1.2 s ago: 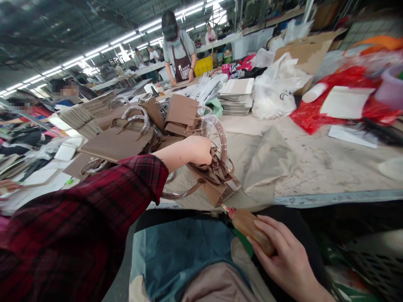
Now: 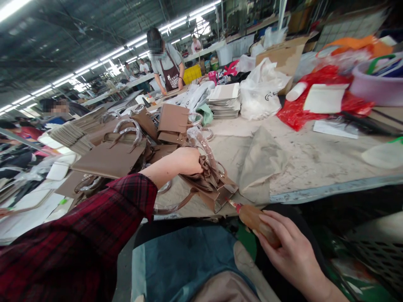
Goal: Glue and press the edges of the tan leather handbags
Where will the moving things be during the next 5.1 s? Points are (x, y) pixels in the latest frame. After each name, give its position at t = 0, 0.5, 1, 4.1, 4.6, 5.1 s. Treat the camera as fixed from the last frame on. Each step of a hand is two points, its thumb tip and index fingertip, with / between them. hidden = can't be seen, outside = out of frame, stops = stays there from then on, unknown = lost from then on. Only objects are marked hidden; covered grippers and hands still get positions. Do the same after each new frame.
tan leather handbag: (211, 182) (212, 180) (214, 179) stops
amber glue squeeze bottle with red nozzle: (255, 222) (250, 222) (268, 212) (269, 206) (268, 198) (266, 203)
left hand: (201, 170)/(195, 162) (205, 166)/(195, 160) (209, 162)/(199, 157) (221, 156)/(215, 149) unknown
right hand: (260, 233)/(259, 218) (259, 231)/(257, 216) (270, 221)/(275, 206) (275, 216)/(270, 204) (283, 215)/(271, 205) (281, 217)/(268, 208)

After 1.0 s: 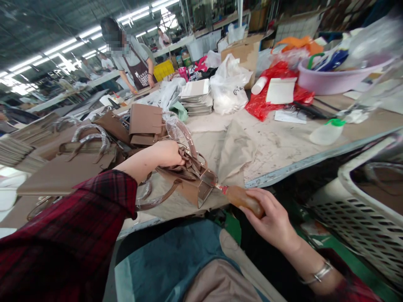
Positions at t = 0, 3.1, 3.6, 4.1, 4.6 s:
amber glue squeeze bottle with red nozzle: (242, 200) (242, 194) (241, 186) (240, 191) (245, 176)
left hand: (184, 162)/(175, 159) (195, 154)/(189, 148) unknown
right hand: (244, 207)/(246, 193) (249, 201)/(243, 192) (254, 199)/(243, 192) (253, 202)/(242, 195) (259, 189)/(252, 182)

